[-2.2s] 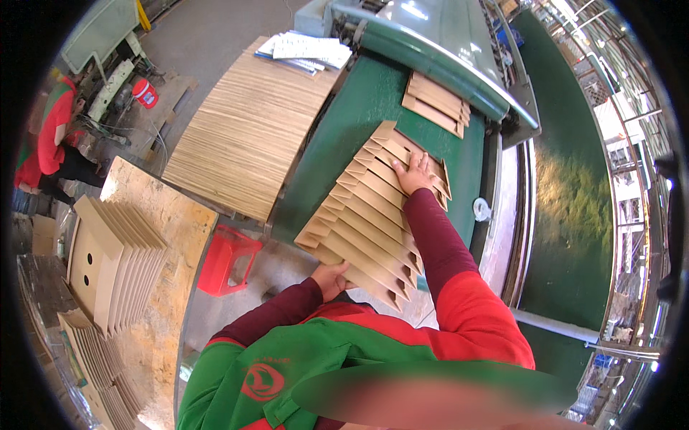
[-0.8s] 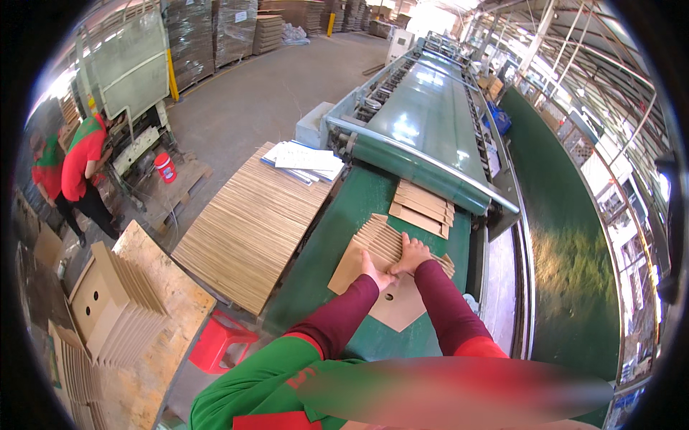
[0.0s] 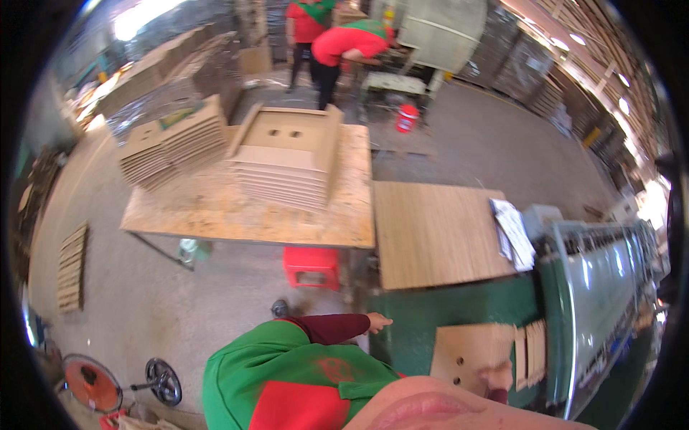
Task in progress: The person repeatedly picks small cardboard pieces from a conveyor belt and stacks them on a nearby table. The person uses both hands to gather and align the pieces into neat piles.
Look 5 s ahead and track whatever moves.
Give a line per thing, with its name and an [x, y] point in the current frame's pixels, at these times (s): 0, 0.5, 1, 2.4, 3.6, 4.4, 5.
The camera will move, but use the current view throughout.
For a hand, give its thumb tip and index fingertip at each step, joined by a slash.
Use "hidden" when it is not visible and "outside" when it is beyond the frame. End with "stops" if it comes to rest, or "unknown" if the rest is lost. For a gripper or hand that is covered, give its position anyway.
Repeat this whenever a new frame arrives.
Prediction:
bunch of folded cardboard pieces: [472, 355] [459, 356] [451, 157] [294, 135] [292, 142] stops
left hand: [394, 320]/[386, 320] [320, 265]/[322, 268] [225, 163]/[230, 169] [251, 159]/[256, 171] [276, 141]/[285, 133] [192, 130]/[182, 119] [193, 136]/[184, 123]
right hand: [482, 374]/[500, 363] [470, 379]/[478, 377] [471, 227]/[474, 207] [293, 153]/[302, 158] [286, 144]/[305, 130] [291, 147]/[313, 130] [288, 147]/[310, 132]

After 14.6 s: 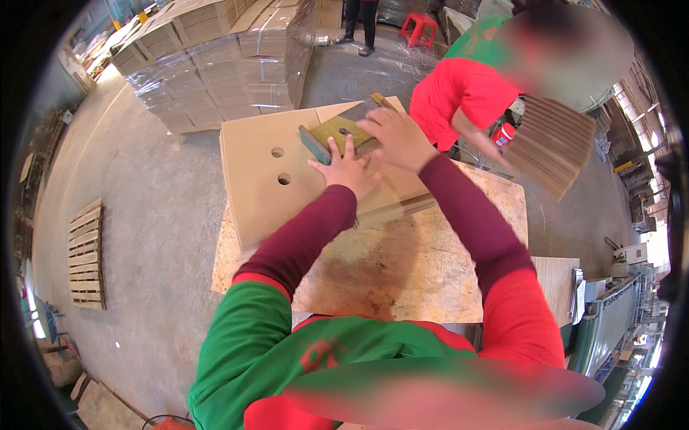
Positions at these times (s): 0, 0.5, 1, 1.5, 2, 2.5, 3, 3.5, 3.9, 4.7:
yellow-green metal weight: [344, 127] [347, 138] [355, 139] [372, 145] [436, 143] [483, 287] [498, 271] [505, 264] stops
stack of two-hole cardboard pieces: [274, 174] [274, 174] [274, 174] [274, 174] [274, 174] [274, 174] [274, 174] [274, 174] [260, 168] hidden
stack of two-hole cardboard pieces: [379, 167] [379, 167] [379, 167] [379, 167] [385, 160] [382, 161] [382, 156] [388, 151] [381, 155] [383, 161]
left hand: [378, 176]/[366, 154] [378, 187]/[370, 187] [379, 189]/[369, 187] [383, 199]/[373, 179] [373, 195]/[361, 172] [352, 186]/[347, 162] [357, 188]/[349, 165] [356, 184]/[354, 165] [306, 153]/[286, 133] unknown
right hand: [376, 154]/[360, 125] [374, 149]/[322, 128] [382, 155]/[334, 128] [385, 170]/[364, 131] [432, 185]/[445, 136] [471, 288]/[489, 277] [488, 270]/[505, 267] [356, 146]/[370, 126] [348, 158]/[367, 132] [349, 156]/[370, 130]

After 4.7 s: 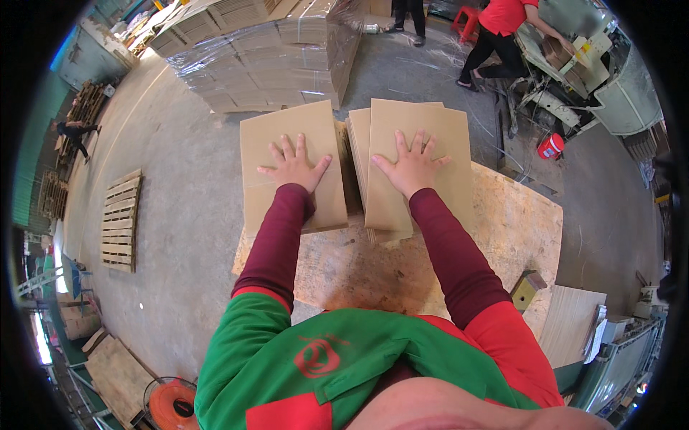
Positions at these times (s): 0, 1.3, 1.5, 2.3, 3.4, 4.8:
right hand: [378, 159]/[403, 133] [359, 168]/[392, 125] [357, 167]/[387, 127] [367, 182]/[377, 135] [354, 164]/[381, 127] [361, 175]/[383, 141]

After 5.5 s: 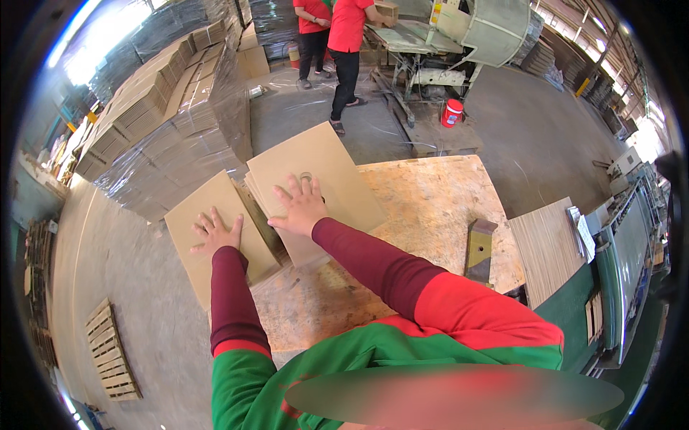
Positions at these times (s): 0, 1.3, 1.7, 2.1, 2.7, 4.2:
stack of two-hole cardboard pieces: [221, 236] [221, 236] [221, 236] [221, 236] [220, 235] [283, 194]
right hand: [273, 221]/[279, 185] [276, 211]/[283, 179] [300, 220]/[307, 190] [318, 289]/[314, 274] [237, 252]/[237, 227] [269, 228]/[281, 190]

